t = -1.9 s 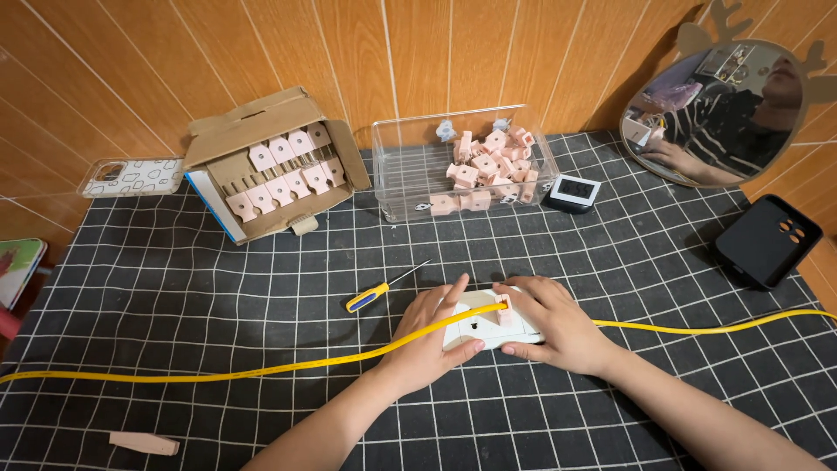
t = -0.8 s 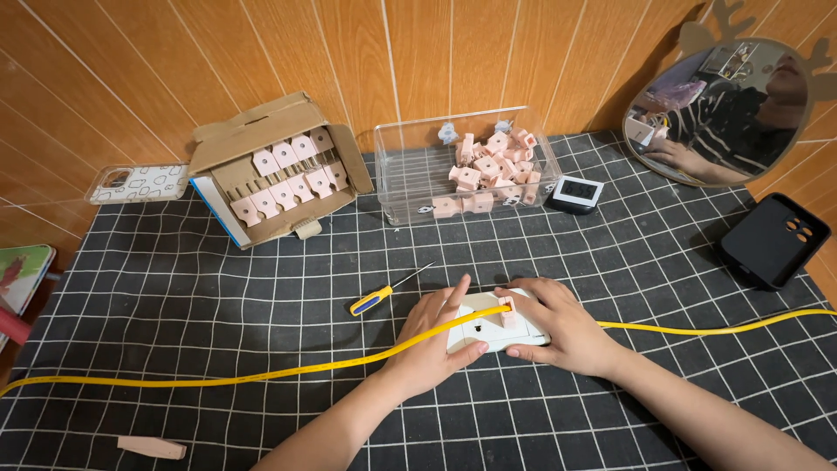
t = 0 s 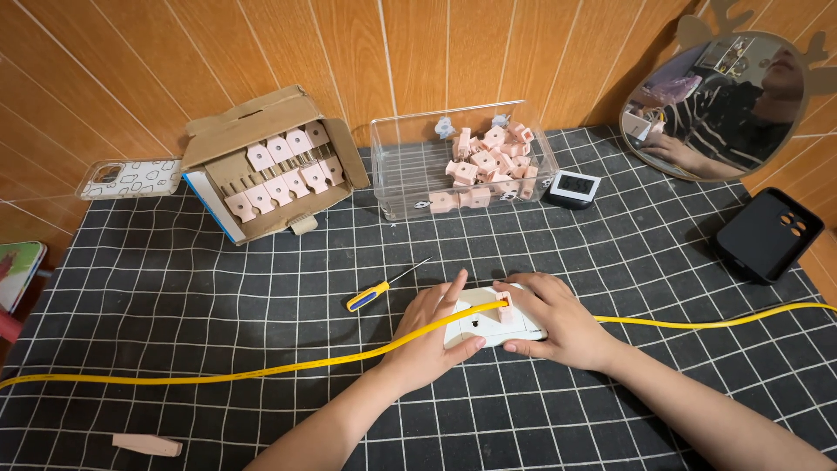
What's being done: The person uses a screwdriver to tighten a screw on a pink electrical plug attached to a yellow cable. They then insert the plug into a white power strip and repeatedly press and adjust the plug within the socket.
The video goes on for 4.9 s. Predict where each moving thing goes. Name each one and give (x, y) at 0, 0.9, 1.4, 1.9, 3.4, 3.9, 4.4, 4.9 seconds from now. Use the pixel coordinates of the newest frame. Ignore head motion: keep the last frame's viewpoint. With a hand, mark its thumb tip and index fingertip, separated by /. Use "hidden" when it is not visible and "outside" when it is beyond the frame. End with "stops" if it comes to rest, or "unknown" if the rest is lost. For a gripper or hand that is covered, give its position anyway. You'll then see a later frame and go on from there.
left hand: (481, 341)/(466, 274) (479, 340)/(474, 290) (479, 340)/(473, 286) (480, 340)/(468, 278) (480, 340)/(469, 279) (480, 340)/(468, 278) (479, 340)/(474, 288) (480, 339)/(471, 280)
right hand: (505, 348)/(496, 289) (506, 349)/(511, 268) (506, 350)/(506, 272) (506, 349)/(495, 289) (506, 349)/(497, 282) (506, 349)/(495, 289) (506, 350)/(511, 269) (506, 350)/(512, 267)

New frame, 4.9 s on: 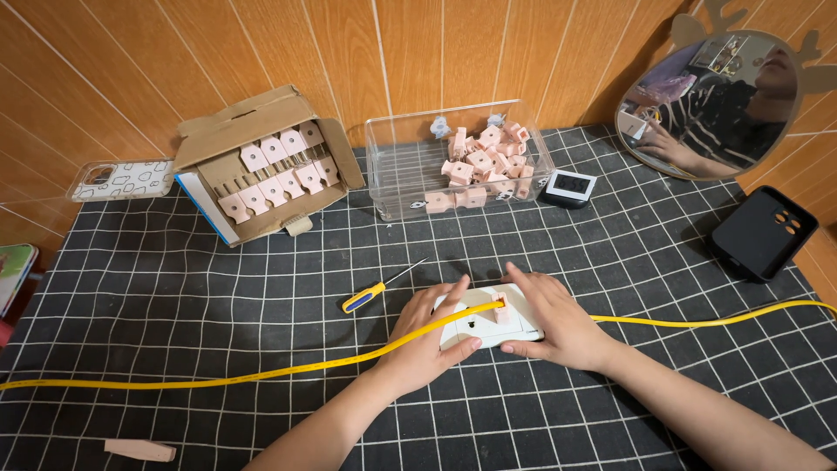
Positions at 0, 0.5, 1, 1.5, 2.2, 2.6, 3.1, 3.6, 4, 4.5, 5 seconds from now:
right hand: (503, 351)/(509, 268) (503, 351)/(500, 274) (504, 351)/(507, 268) (502, 351)/(507, 269) (503, 350)/(492, 288) (502, 351)/(496, 278) (503, 350)/(498, 275) (503, 351)/(500, 273) (503, 351)/(506, 269) stops

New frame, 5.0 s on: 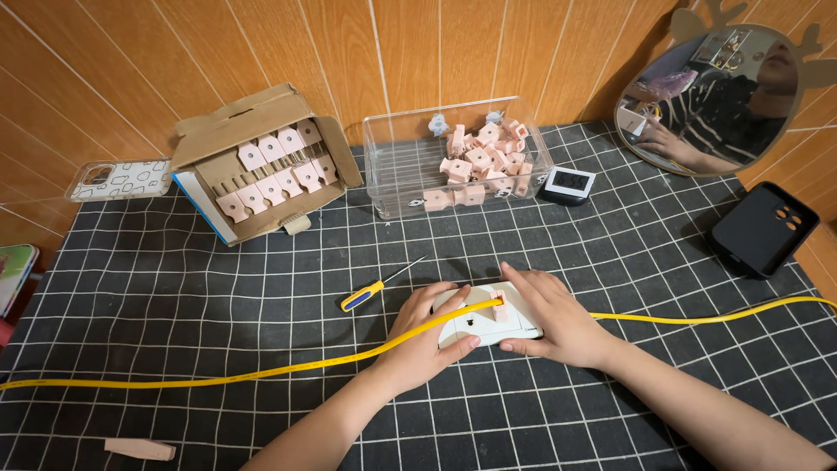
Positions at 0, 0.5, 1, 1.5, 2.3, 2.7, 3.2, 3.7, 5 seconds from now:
pink plug with yellow cable: (498, 306) (498, 306) (498, 306) (498, 306) (498, 306) (498, 306) (498, 306) (498, 306) (450, 312)
left hand: (474, 340)/(469, 290) (476, 340)/(465, 279) (475, 339)/(470, 284) (474, 338)/(469, 285) (475, 338)/(468, 281) (474, 340)/(462, 276) (476, 339)/(465, 283) (480, 351)/(478, 316) (450, 316)/(469, 307)
right hand: (503, 349)/(505, 268) (502, 350)/(502, 269) (502, 348)/(491, 287) (502, 348)/(492, 284) (502, 350)/(501, 271) (502, 350)/(503, 270) (502, 351)/(502, 270) (499, 361)/(505, 277) (499, 357)/(494, 290)

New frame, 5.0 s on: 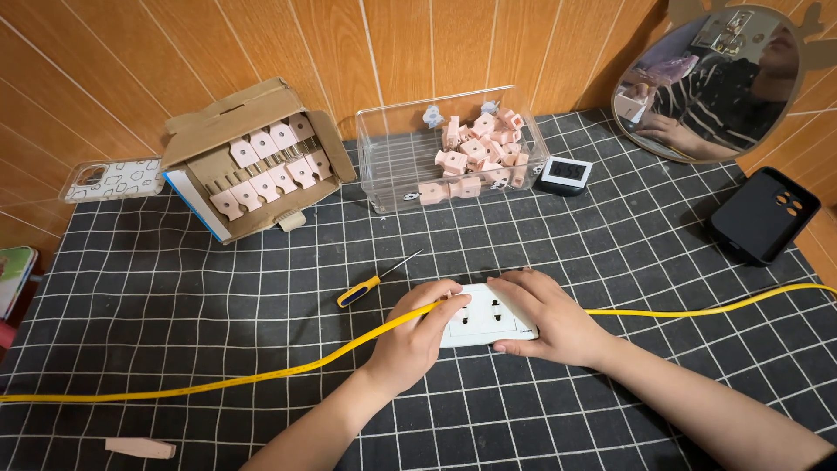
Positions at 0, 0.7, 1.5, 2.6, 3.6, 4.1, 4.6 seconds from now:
left hand: (446, 309)/(465, 299) (449, 315)/(480, 317) (474, 346)/(466, 279) (474, 344)/(460, 271) (473, 345)/(460, 270) (474, 345)/(459, 270) (473, 348)/(464, 278)

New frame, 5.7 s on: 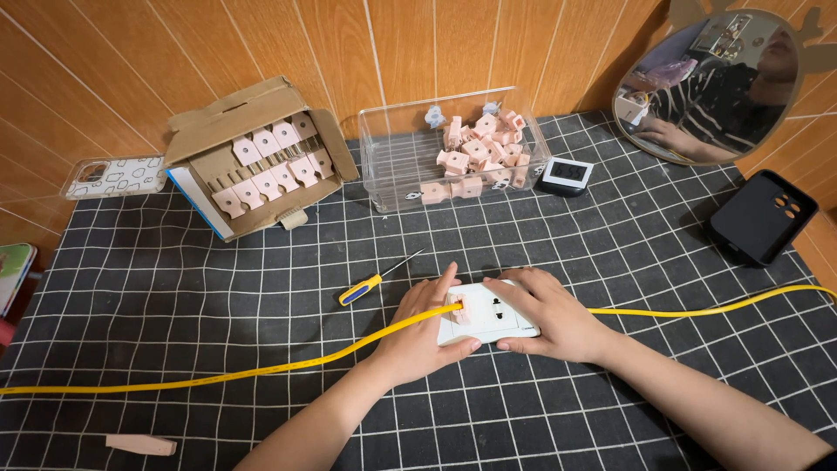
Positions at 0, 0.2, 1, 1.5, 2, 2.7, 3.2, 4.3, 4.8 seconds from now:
right hand: (497, 345)/(488, 282) (498, 346)/(492, 269) (497, 346)/(488, 280) (498, 348)/(501, 266) stops

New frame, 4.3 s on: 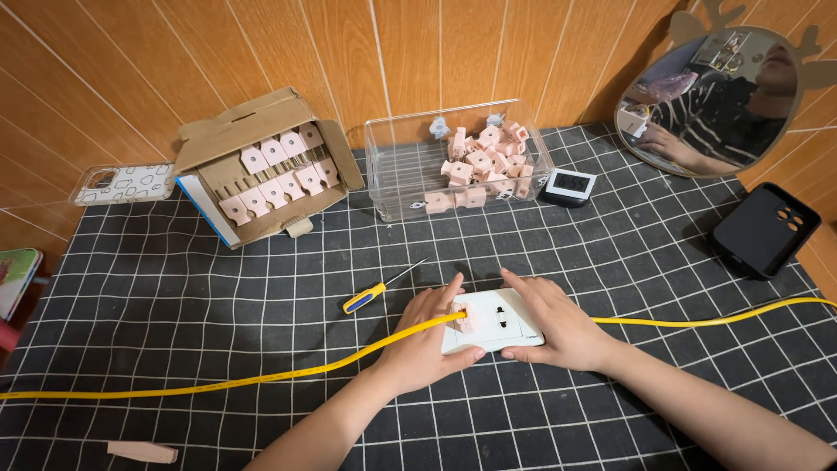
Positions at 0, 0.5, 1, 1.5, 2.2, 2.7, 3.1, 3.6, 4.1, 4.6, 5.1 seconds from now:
left hand: (480, 353)/(461, 278) (478, 353)/(465, 283) (478, 353)/(462, 281) (478, 353)/(462, 281) (479, 353)/(456, 276) (479, 354)/(456, 275) (479, 354)/(461, 278) (479, 354)/(460, 278) (478, 352)/(469, 293) (479, 351)/(467, 287) (480, 353)/(459, 277)
right hand: (504, 358)/(504, 273) (504, 358)/(504, 274) (504, 357)/(502, 276) (504, 358)/(504, 273) (504, 357)/(511, 268) (504, 358)/(509, 269) (504, 359)/(496, 283) (503, 356)/(493, 290) (503, 359)/(497, 281) (504, 358)/(498, 279) (503, 357)/(490, 293)

